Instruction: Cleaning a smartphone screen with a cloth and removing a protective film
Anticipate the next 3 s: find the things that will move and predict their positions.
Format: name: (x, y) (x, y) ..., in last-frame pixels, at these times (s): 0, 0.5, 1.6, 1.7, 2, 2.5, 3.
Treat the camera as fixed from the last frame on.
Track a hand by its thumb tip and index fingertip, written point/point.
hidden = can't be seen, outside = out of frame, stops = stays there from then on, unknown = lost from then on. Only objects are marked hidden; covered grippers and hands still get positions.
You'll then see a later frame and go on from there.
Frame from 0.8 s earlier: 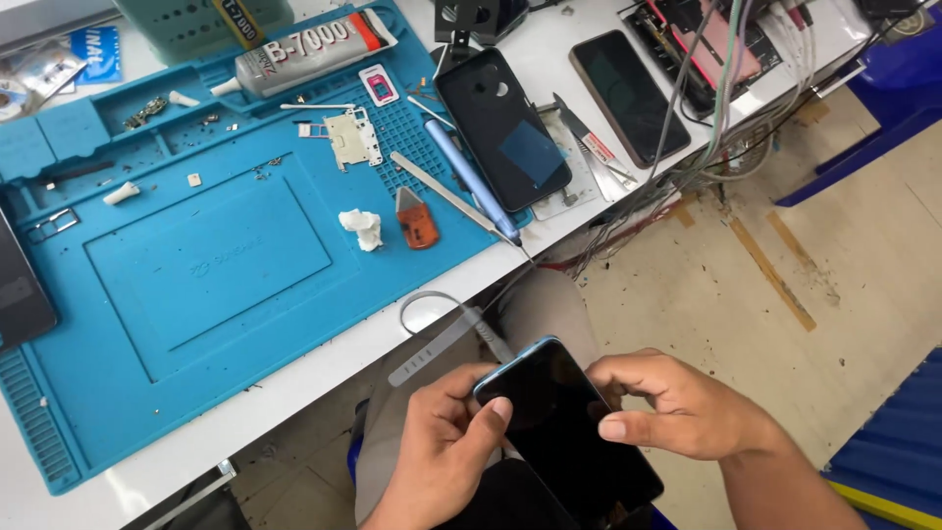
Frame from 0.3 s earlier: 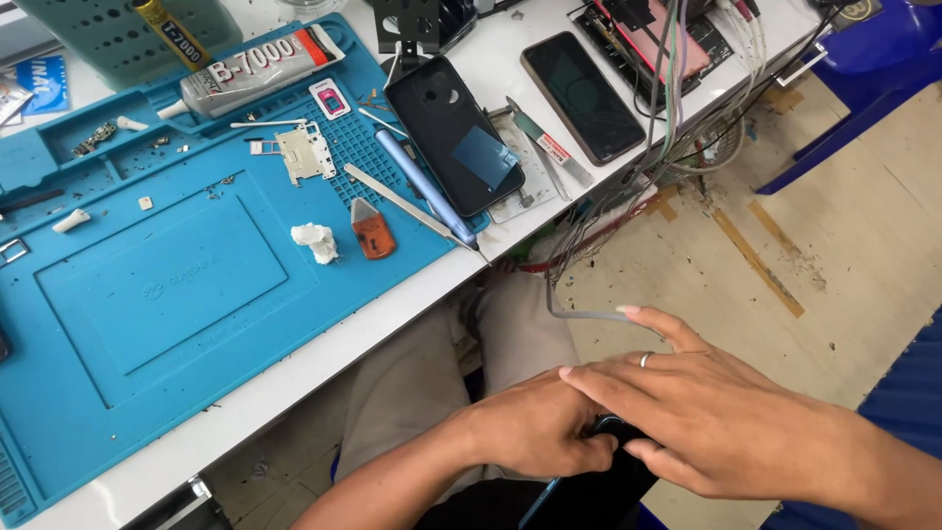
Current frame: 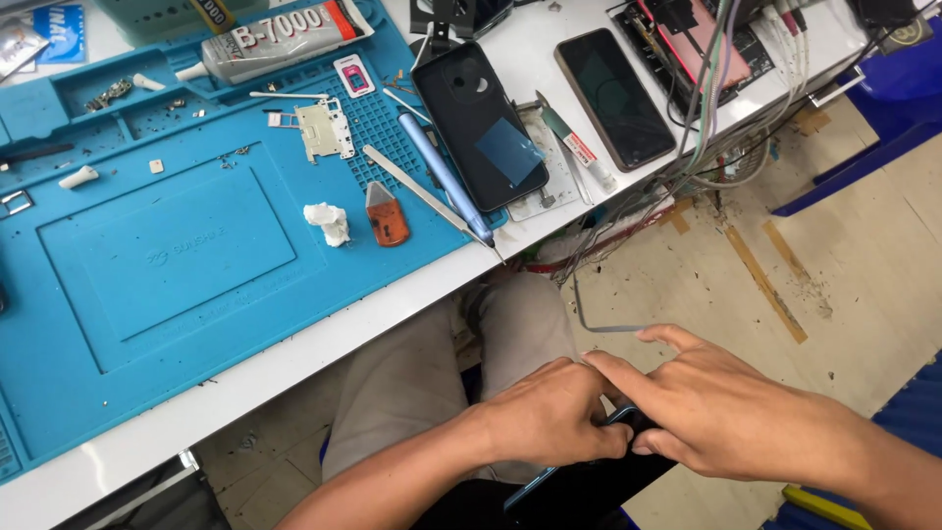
blue-edged smartphone with black screen: (592, 477) (600, 455) (800, 75) (765, 57) (736, 40) (713, 21) (710, 24)
gray charging cable: (592, 328) (611, 303) (726, 236) (710, 226) (709, 215) (707, 211) (713, 223)
left hand: (621, 439)/(603, 426) (601, 397)/(605, 382) (458, 393)/(488, 391) (462, 396)/(490, 389) stops
right hand: (642, 447)/(582, 358) (635, 427)/(660, 418) (823, 132)/(834, 128) (798, 102)/(811, 96) (781, 79)/(804, 64) (762, 64)/(778, 67) (754, 63)/(765, 63)

